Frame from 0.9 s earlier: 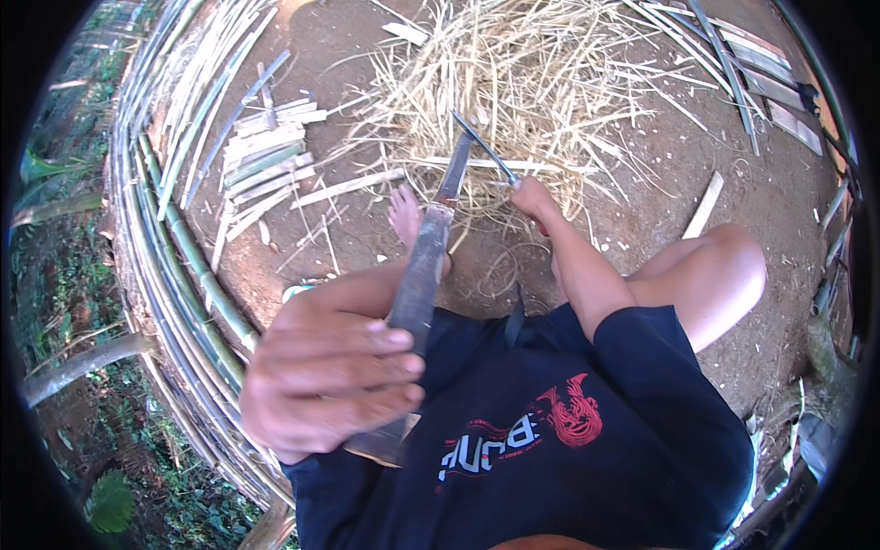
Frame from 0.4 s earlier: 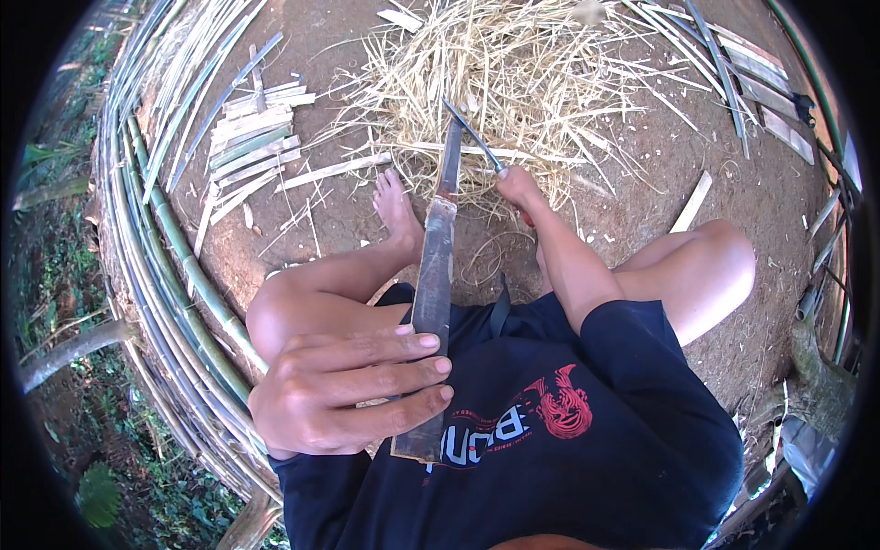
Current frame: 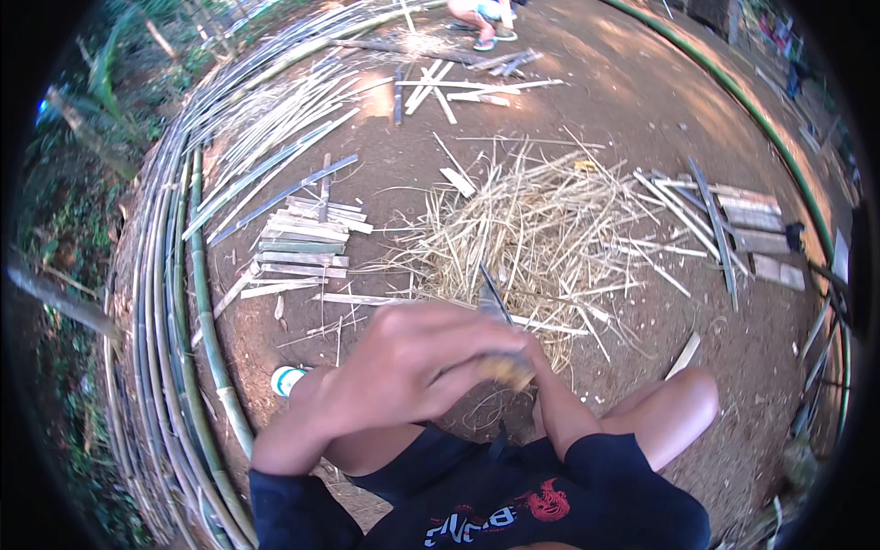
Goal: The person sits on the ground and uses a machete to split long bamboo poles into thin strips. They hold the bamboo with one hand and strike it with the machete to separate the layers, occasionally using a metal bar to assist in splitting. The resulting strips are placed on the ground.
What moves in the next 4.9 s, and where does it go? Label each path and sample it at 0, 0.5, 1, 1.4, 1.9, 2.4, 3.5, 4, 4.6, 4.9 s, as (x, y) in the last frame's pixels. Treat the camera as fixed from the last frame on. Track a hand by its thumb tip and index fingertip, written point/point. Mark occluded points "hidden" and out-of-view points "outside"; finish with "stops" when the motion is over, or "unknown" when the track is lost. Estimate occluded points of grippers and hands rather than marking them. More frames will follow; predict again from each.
machete with red handle: (495, 296) (508, 324) (506, 319) (482, 267) (407, 305) (384, 346) (428, 316) (424, 323) (406, 331) (419, 321)
flat tapered bamboo strip: (500, 351) (515, 330) (480, 238) (378, 263) (394, 318) (391, 337) (393, 328) (388, 328) (383, 325) (381, 324)
left hand: (499, 367)/(515, 350) (681, 384)/(670, 378) (481, 259)/(474, 240) (334, 242)/(339, 209) (249, 327)/(318, 356) (253, 386)/(311, 406) (249, 378)/(296, 406) (228, 370)/(272, 393) (226, 359)/(260, 383) (223, 358)/(258, 381)
right hand: (510, 343)/(513, 346) (516, 347)/(520, 350) (501, 338)/(507, 341) (477, 308)/(484, 311) (443, 363)/(451, 356) (436, 380)/(440, 377) (449, 364)/(453, 362) (464, 356)/(466, 356) (448, 362)/(449, 361) (455, 362)/(461, 364)

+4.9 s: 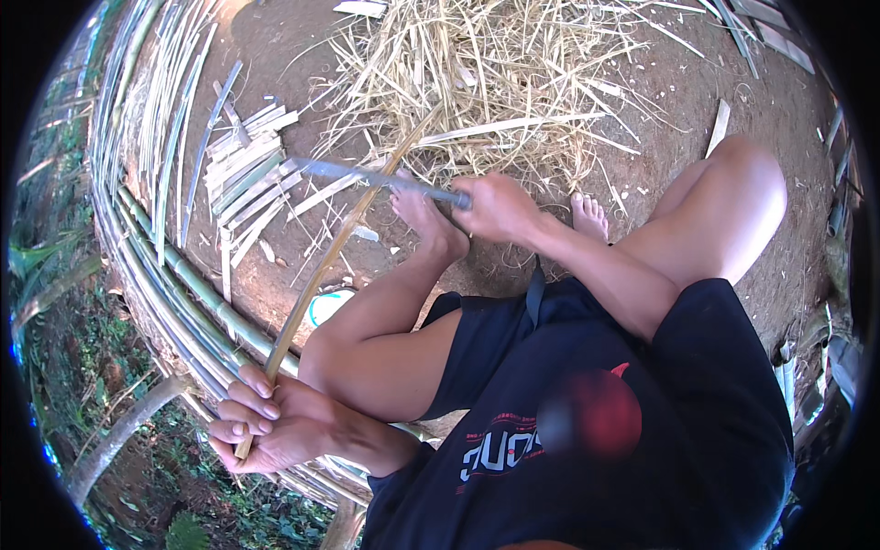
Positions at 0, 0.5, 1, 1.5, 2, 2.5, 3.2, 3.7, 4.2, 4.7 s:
machete with red handle: (395, 183) (459, 133) (444, 129) (479, 122) (467, 127) (316, 182) (313, 211) (368, 145) (361, 171) (376, 170)
flat tapered bamboo strip: (334, 247) (335, 234) (303, 251) (270, 213) (240, 206) (234, 239) (276, 217) (271, 207) (287, 224) (288, 234)
left hand: (211, 440)/(251, 439) (198, 433)/(233, 432) (179, 396)/(206, 401) (129, 347)/(139, 324) (93, 297)/(104, 258) (127, 294)/(128, 265) (144, 303)/(149, 286) (141, 296)/(143, 286) (149, 333)/(145, 315) (168, 365)/(160, 341)
right hand: (463, 211)/(471, 209) (477, 173)/(471, 164) (494, 156)/(495, 157) (511, 152)/(515, 151) (472, 156)/(489, 160) (402, 223)/(425, 213) (435, 214)/(436, 205) (449, 196)/(452, 189) (447, 207)/(448, 201) (446, 214)/(442, 205)

